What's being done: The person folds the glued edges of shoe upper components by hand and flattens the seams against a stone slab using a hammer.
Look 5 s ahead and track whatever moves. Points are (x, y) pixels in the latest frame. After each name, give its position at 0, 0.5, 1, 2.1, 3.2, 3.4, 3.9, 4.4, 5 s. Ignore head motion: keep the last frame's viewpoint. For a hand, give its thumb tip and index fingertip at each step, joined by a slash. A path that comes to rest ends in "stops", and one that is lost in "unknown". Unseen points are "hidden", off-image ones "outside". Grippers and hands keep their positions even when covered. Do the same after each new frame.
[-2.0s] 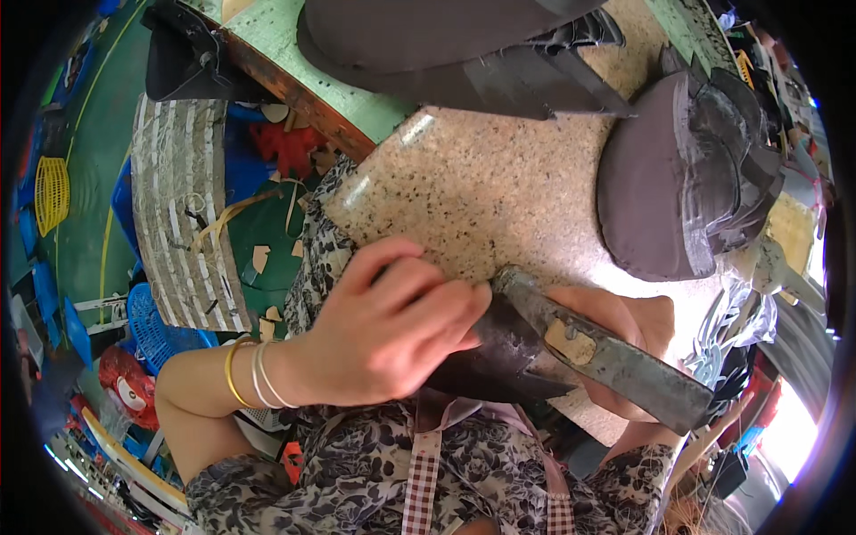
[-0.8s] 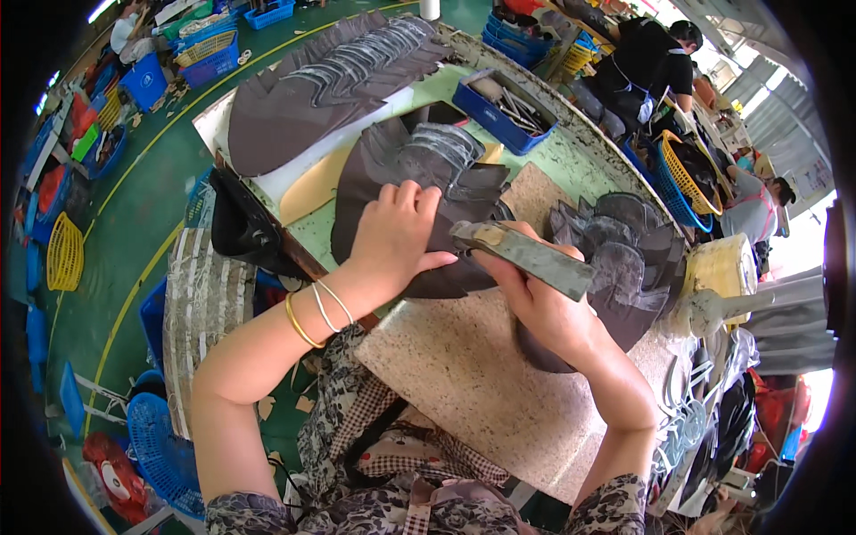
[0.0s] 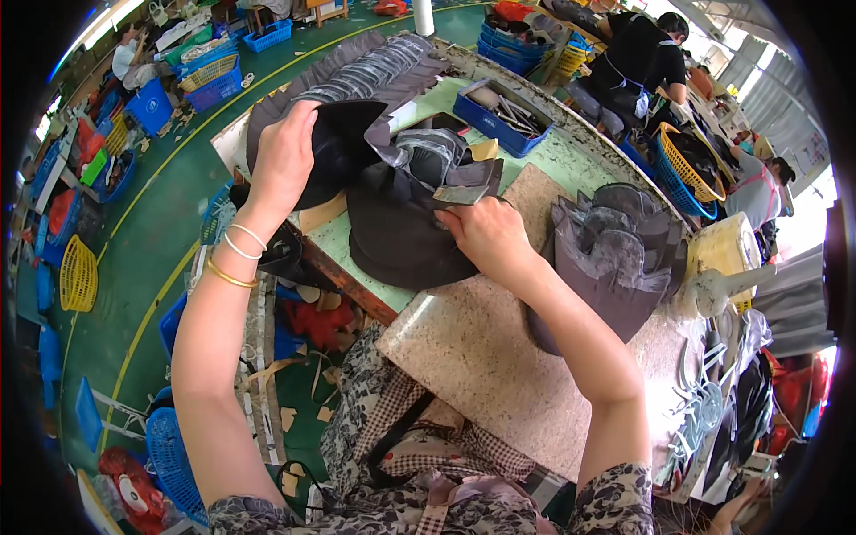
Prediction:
metal hammer with wooden handle: (464, 197) (450, 212) (456, 168) (624, 420) (568, 429) (566, 430) (567, 417) (568, 408) (566, 406)
dark brown shoe upper: (342, 136) (409, 153) outside (503, 425) (483, 417) (484, 418) (480, 417) (482, 410) (482, 401)
left hand: (316, 114)/(320, 103) (387, 131)/(409, 114) unknown
right hand: (439, 215)/(458, 218) (445, 209)/(448, 200) (434, 188)/(450, 179) (592, 418)/(602, 396) (544, 433)/(545, 400) (546, 430)/(546, 397) (546, 422)/(543, 389) (542, 417)/(544, 373) (538, 413)/(537, 372)

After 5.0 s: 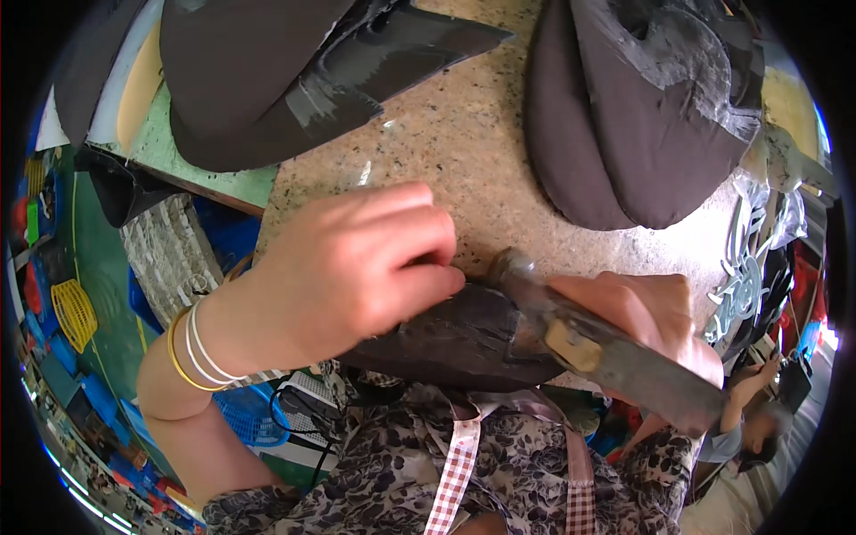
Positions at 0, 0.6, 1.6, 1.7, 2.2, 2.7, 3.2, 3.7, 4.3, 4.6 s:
metal hammer with wooden handle: (599, 353) (572, 349) (555, 347) (533, 351) (544, 345) (736, 229) (713, 149) outside hidden (659, 358)
dark brown shoe upper: (455, 337) (445, 345) (454, 345) (456, 349) (469, 352) (548, 344) (659, 112) stops
dark brown shoe upper: (254, 53) (254, 53) (254, 53) (254, 53) (254, 53) (254, 53) (274, 2) outside (428, 328) (469, 312)
left hand: (422, 300)/(431, 277) (401, 311)/(417, 290) (393, 322)/(401, 290) (408, 332)/(411, 301) (415, 347)/(412, 312) (509, 357)/(539, 347) (379, 6)/outside outside/(178, 3) (466, 425)/(463, 386) (468, 345)/(516, 310)
right hand: (552, 351)/(549, 281) (543, 354)/(517, 286) (520, 344)/(486, 274) (520, 346)/(489, 276) (514, 337)/(479, 286) (680, 258)/(687, 212) (660, 150)/(656, 110) outside outside (627, 349)/(634, 326)

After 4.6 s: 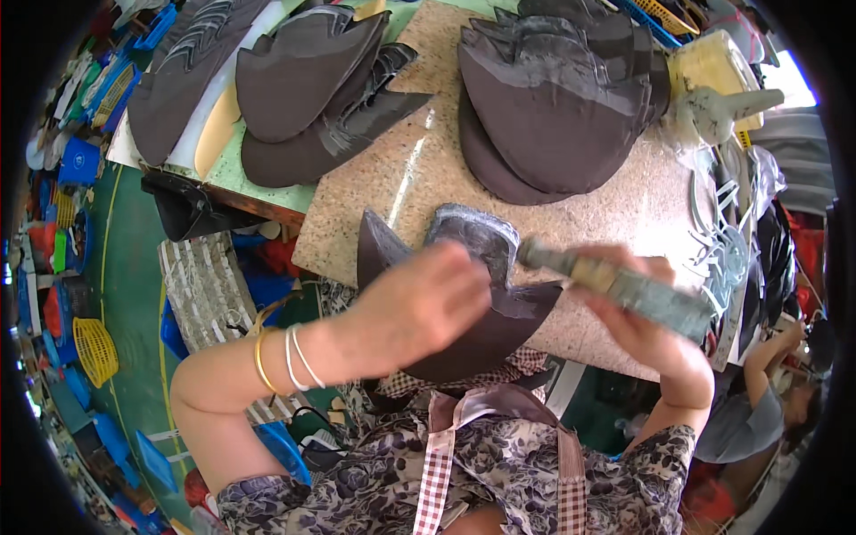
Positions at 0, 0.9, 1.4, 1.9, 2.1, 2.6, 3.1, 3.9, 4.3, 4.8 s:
metal hammer with wooden handle: (613, 285) (592, 371) (568, 349) (590, 316) (579, 324) (586, 277) (571, 295) (554, 285) (613, 262) (587, 324)
dark brown shoe upper: (461, 301) (467, 323) (466, 337) (474, 329) (468, 329) (473, 329) (471, 330) (461, 325) (436, 319) (453, 332)
left hand: (460, 323)/(492, 282) (462, 293)/(495, 263) (465, 277)/(488, 249) (466, 269)/(489, 235) (472, 265)/(484, 240) (465, 264)/(476, 249) (471, 267)/(468, 249) (437, 275)/(453, 254) (458, 244)/(461, 230) (473, 276)/(475, 259)
right hand: (581, 283)/(578, 260) (564, 375)/(557, 315) (543, 347)/(548, 300) (552, 329)/(553, 281) (550, 330)/(547, 287) (553, 299)/(545, 251) (547, 302)/(536, 258) (526, 292)/(526, 247) (560, 279)/(563, 234) (557, 320)/(548, 280)

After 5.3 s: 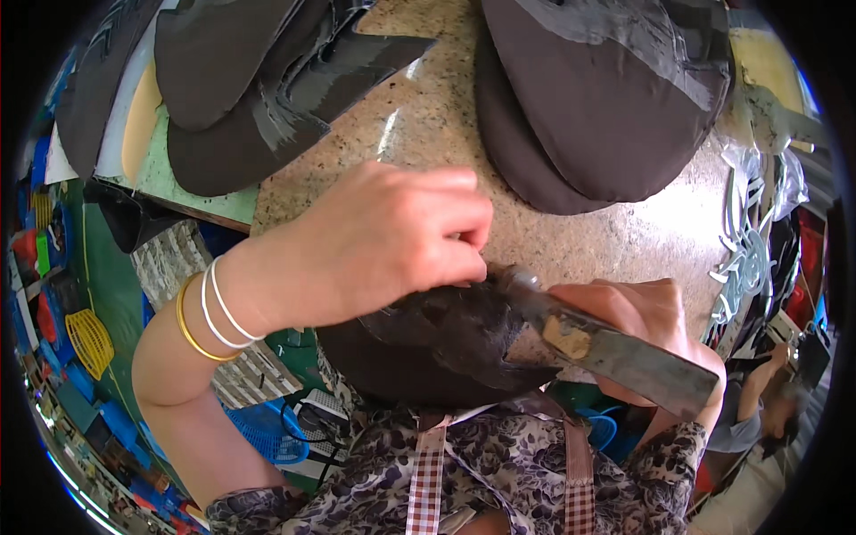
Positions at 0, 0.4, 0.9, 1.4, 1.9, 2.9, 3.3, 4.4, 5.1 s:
metal hammer with wooden handle: (597, 348) (591, 353) (579, 340) (570, 325) (581, 341) (766, 260) outside (723, 117) (561, 398)
dark brown shoe upper: (435, 341) (440, 351) (440, 346) (444, 346) (471, 349) (637, 43) stops
dark brown shoe upper: (221, 56) (221, 56) (221, 56) (221, 56) (221, 56) (221, 56) (213, 20) (432, 354) (468, 374)
left hand: (460, 283)/(456, 266) (437, 282)/(444, 272) (425, 283)/(430, 262) (418, 301)/(434, 271) (422, 325)/(436, 296) outside (279, 72)/(261, 23) (499, 424)/(520, 378) (467, 305)/(492, 278)
right hand: (563, 355)/(563, 289) (550, 349)/(539, 288) (544, 345)/(528, 277) (538, 344)/(520, 269) (540, 344)/(529, 269) (734, 262)/(746, 230) (335, 40)/(336, 17) (631, 148)/(621, 108) (540, 392)/(540, 346)

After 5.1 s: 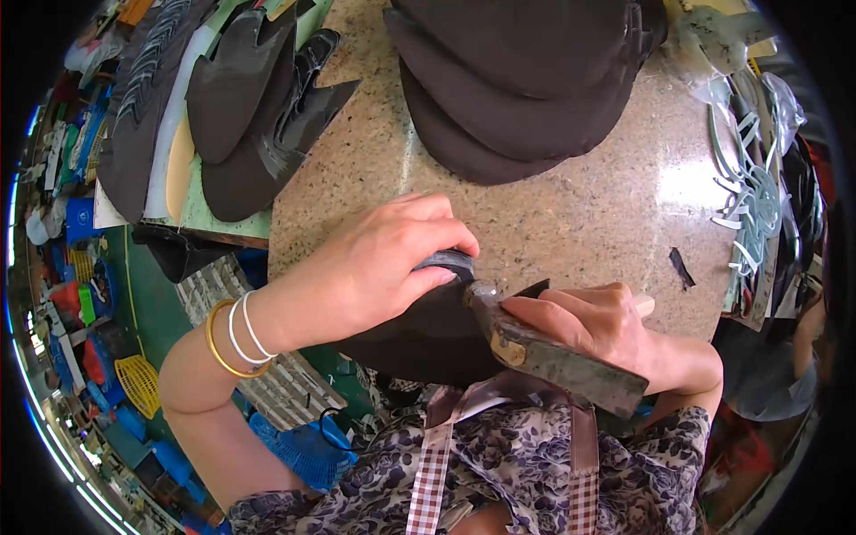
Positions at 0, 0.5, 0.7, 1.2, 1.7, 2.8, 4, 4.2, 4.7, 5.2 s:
metal hammer with wooden handle: (548, 358) (571, 335) (576, 325) (556, 328) (539, 321) (527, 291) (537, 274) (510, 271) (487, 280) (474, 279)
dark brown shoe upper: (435, 328) (428, 323) (426, 323) (424, 319) (418, 324) (419, 315) (436, 315) (427, 317) (437, 327) (453, 324)
left hand: (444, 278)/(463, 253) (431, 273)/(452, 253) (426, 273)/(443, 257) (425, 274)/(445, 259) (427, 277)/(442, 254) (407, 279)/(399, 261) (400, 279)/(397, 265) (392, 287)/(393, 267) (398, 300)/(386, 266) (413, 320)/(401, 284)
right hand: (529, 356)/(514, 306) (535, 340)/(531, 293) (531, 335)/(535, 285) (517, 326)/(515, 285) (512, 318)/(502, 266) (502, 301)/(477, 242) (500, 284)/(462, 244) (489, 294)/(453, 235) (482, 291)/(434, 235) (471, 292)/(428, 247)

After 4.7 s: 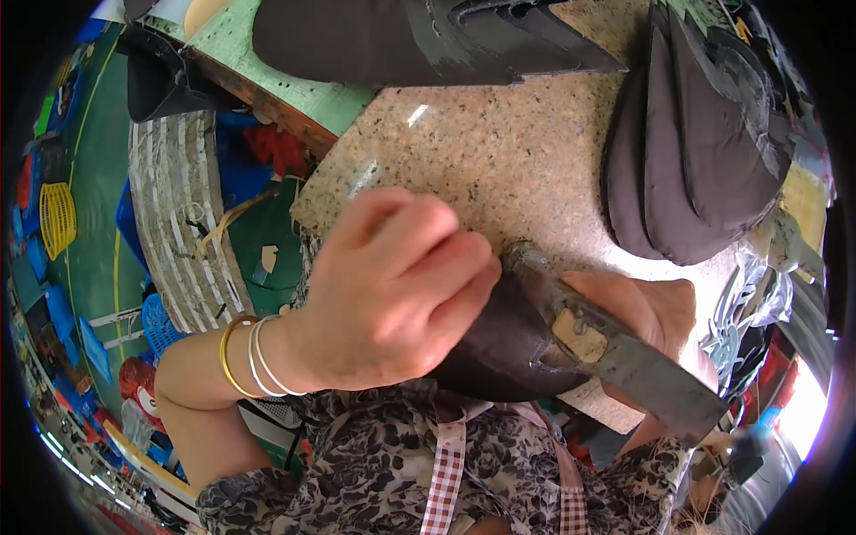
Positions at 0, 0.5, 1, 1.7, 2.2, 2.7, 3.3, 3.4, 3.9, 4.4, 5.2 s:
metal hammer with wooden handle: (602, 348) (595, 342) (775, 313) outside outside (750, 334) (589, 391) (587, 387) (618, 373) (615, 371) (626, 348)
dark brown shoe upper: (492, 348) (496, 344) (590, 345) (723, 169) stops
dark brown shoe upper: outside outside outside outside hidden (529, 303) (492, 353) (486, 348) (494, 333) (496, 332) (494, 324)
left hand: (458, 295)/(485, 262) (453, 320)/(478, 283) (613, 294)/(629, 279) outside unknown
right hand: (576, 346)/(575, 272) (570, 344)/(565, 282) (740, 324)/(752, 292) outside outside (710, 322)/(714, 299) (569, 385)/(587, 346) (567, 379)/(584, 339) (587, 374)/(604, 331) (580, 358)/(601, 318) (593, 326)/(598, 290)

